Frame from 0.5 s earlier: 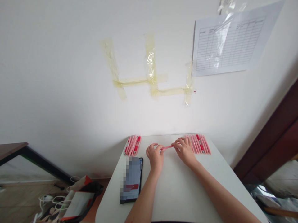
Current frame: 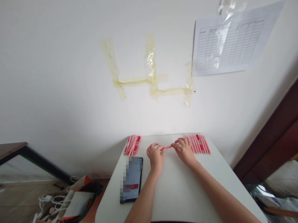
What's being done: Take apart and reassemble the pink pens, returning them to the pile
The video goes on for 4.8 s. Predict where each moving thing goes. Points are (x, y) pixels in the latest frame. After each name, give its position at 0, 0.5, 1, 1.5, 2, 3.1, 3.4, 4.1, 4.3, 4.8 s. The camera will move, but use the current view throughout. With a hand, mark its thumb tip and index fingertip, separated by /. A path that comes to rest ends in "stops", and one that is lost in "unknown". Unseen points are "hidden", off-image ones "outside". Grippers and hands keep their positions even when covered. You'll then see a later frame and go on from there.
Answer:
right hand: (174, 146)/(171, 145) (175, 146)/(170, 145) (174, 147)/(172, 147) (174, 147)/(172, 146) (173, 147)/(173, 147) (175, 147)/(174, 146) (175, 146)/(175, 145) (175, 145)/(175, 145) stops

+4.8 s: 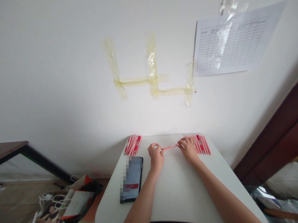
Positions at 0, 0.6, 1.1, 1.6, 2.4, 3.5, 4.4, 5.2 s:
pink pen: (170, 147) (170, 146) (170, 147) (170, 146) (182, 148) (184, 149) (184, 148) (186, 141)
left hand: (161, 150)/(164, 150) (160, 149)/(162, 149) (160, 149)/(163, 150) (161, 148)/(163, 148) (166, 153)/(165, 147) (166, 154)/(166, 150) stops
right hand: (178, 144)/(177, 144) (177, 144)/(177, 143) (178, 143)/(178, 145) (177, 143)/(179, 146) (190, 134)/(187, 138) (192, 135)/(190, 140) (191, 134)/(188, 138) (188, 137)/(187, 134)

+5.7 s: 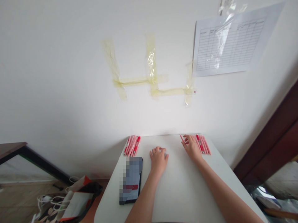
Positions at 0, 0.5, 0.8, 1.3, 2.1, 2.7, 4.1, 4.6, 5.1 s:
pink pen: (138, 146) (138, 146) (138, 146) (138, 146) (138, 146) (138, 146) (150, 144) (168, 153) (168, 153)
left hand: (167, 156)/(166, 151) (167, 156)/(166, 151) (167, 156)/(166, 151) (167, 156)/(166, 151) (167, 156)/(166, 151) (164, 159)/(164, 154) (146, 143)/(147, 143) (165, 150)/(167, 153) (164, 155)/(164, 153)
right hand: (183, 141)/(183, 137) (183, 143)/(183, 140) (183, 145)/(186, 146) (185, 142)/(186, 142) (179, 145)/(176, 141) (172, 152)/(167, 147) (172, 152)/(169, 147) (174, 151)/(169, 147) (173, 151)/(171, 151)

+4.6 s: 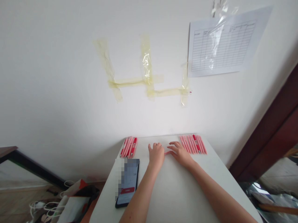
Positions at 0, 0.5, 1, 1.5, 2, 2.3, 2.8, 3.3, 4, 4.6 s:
left hand: (162, 151)/(164, 154) (161, 156)/(161, 154) (158, 155)/(159, 154) (157, 154)/(159, 153) stops
right hand: (171, 151)/(166, 148) (170, 151)/(168, 151) (172, 150)/(169, 150) (174, 148)/(170, 148) (175, 147)/(171, 148) (175, 147)/(172, 148) (174, 148)/(171, 143) (174, 147)/(174, 148) stops

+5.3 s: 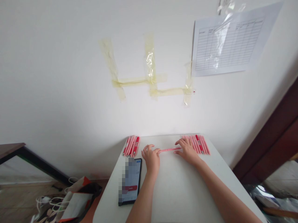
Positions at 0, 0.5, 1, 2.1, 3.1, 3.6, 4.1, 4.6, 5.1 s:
pink pen: (169, 150) (169, 150) (169, 150) (168, 150) (168, 150) (168, 150) (170, 147) (179, 143) (178, 144)
right hand: (176, 150)/(175, 146) (176, 150)/(176, 149) (176, 149)/(175, 149) (176, 149)/(175, 149) (176, 150)/(173, 148) (176, 150)/(175, 149) (179, 146)/(177, 144) (182, 143)/(181, 142) (180, 144)/(180, 144)

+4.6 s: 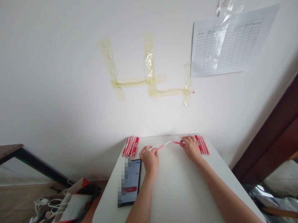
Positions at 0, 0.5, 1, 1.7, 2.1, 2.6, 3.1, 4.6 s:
pink pen: (178, 143) (177, 144) (177, 145) (174, 149) (170, 153) (170, 153) (170, 153) (174, 148)
left hand: (156, 151)/(158, 150) (157, 152)/(157, 154) (158, 154)/(158, 155) (164, 155)/(164, 153) (166, 157)/(167, 155) (167, 156)/(168, 156) (166, 156)/(168, 156) (163, 153)/(164, 155)
right hand: (181, 144)/(180, 143) (180, 144)/(179, 144) (179, 146)/(179, 144) (177, 149)/(176, 148) (175, 150)/(173, 150) (175, 149)/(172, 149) (176, 149)/(173, 149) (178, 147)/(176, 146)

